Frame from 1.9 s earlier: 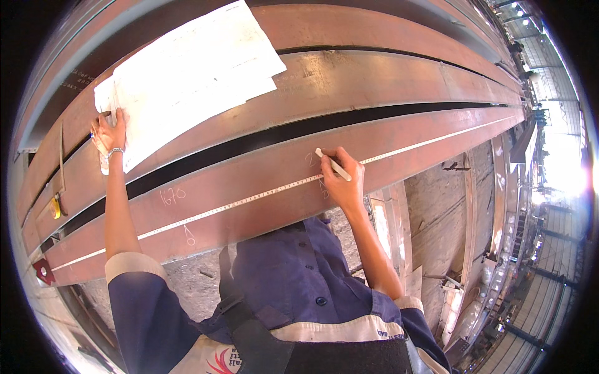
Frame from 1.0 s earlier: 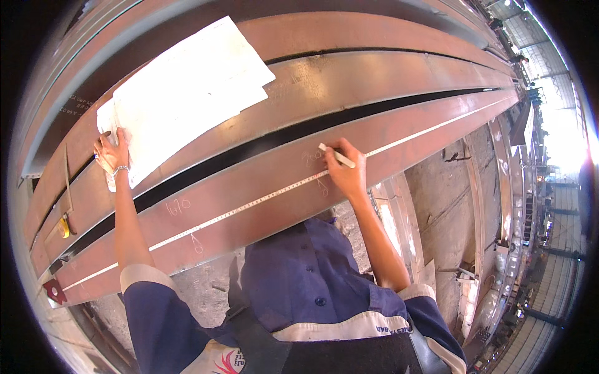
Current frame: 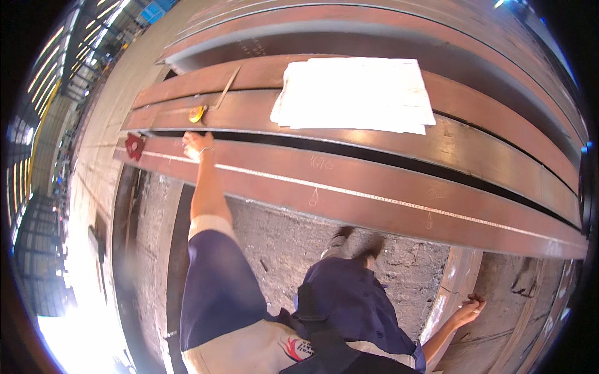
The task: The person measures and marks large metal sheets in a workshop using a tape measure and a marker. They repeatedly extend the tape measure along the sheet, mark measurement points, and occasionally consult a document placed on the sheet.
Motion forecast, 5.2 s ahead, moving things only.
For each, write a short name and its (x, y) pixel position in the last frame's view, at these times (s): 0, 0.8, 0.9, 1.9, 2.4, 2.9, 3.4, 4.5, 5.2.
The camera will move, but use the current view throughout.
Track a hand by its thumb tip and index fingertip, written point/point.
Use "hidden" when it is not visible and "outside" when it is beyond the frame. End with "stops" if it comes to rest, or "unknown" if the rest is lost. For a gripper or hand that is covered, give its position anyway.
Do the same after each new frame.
yellow tape measure: (197, 115) (197, 114) (198, 112) (329, 208) (356, 243) (438, 269) (450, 303) (413, 293) (426, 285)
white chalk marker: hidden hidden hidden (333, 235) (363, 255) (446, 284) hidden hidden hidden
left hand: (207, 133)/(187, 135) (202, 117)/(188, 108) (202, 116)/(193, 114) (335, 226)/(337, 201) (361, 244)/(357, 225) (277, 175)/(271, 172) (267, 165)/(272, 165) (304, 188)/(304, 185) (310, 187)/(308, 185)
right hand: (476, 302)/(476, 293) (401, 255)/(400, 247) (394, 245)/(395, 237) (315, 227)/(354, 201) (340, 253)/(363, 230) (427, 280)/(450, 262) (458, 303)/(465, 302) (430, 301)/(431, 304) (446, 282)/(451, 286)

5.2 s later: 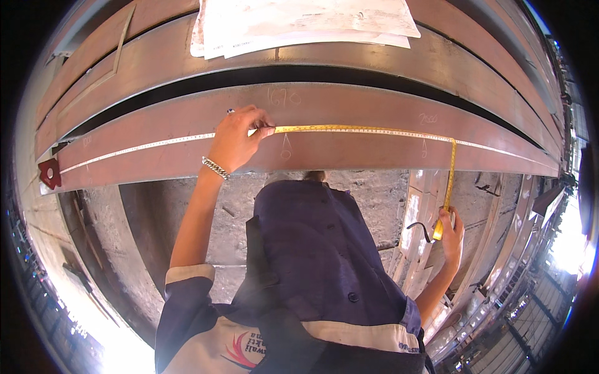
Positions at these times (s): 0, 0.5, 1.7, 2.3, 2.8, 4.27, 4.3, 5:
yellow tape measure: (440, 228) (437, 230) (434, 226) (433, 223) (433, 228) (405, 216) (406, 210) (390, 63)
left hand: (271, 131)/(267, 129) (273, 129)/(270, 127) (270, 129)/(263, 125) (257, 129)/(253, 125) (254, 126)/(252, 125) (303, 148)/(308, 121) (310, 151)/(315, 118) (263, 116)/(261, 105)
right hand: (444, 209)/(445, 208) (442, 212)/(443, 212) (435, 211)/(437, 209) (423, 206)/(430, 205) (423, 211)/(427, 212) (386, 225)/(400, 200) (385, 220)/(398, 194) (384, 81)/(385, 58)

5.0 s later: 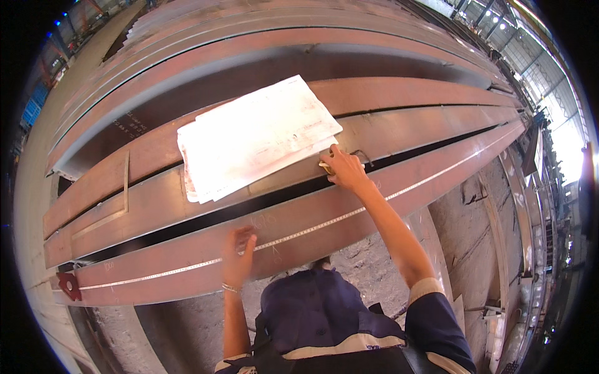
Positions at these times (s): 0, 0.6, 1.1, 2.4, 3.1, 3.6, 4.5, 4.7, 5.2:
white chalk marker: hidden (381, 213) hidden hidden (438, 265) (459, 196) (451, 182) (454, 184) (463, 171)
left hand: (253, 238)/(250, 230) (263, 224)/(262, 218) (298, 200)/(294, 193) (353, 220)/(351, 212) (349, 224)/(346, 216) (325, 221)/(320, 215) (411, 192)/(409, 184) (411, 193)/(408, 186) (406, 194)/(401, 188)
right hand: (332, 178)/(325, 160) (380, 220)/(378, 218) (360, 309)/(357, 316) (390, 300)/(390, 298) (438, 260)/(437, 264) (458, 196)/(458, 195) (451, 182)/(451, 179) (454, 185)/(455, 182) (464, 173)/(464, 171)

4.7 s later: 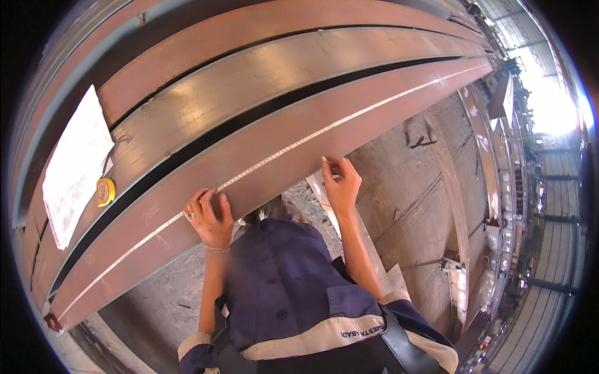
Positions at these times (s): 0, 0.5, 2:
white chalk marker: (326, 162) (353, 135) (369, 119)
left hand: (223, 197)/(213, 189) (215, 199)/(204, 194) (203, 206)/(188, 203)
right hand: (325, 165)/(327, 158) (353, 138)/(354, 134) (368, 120)/(368, 116)

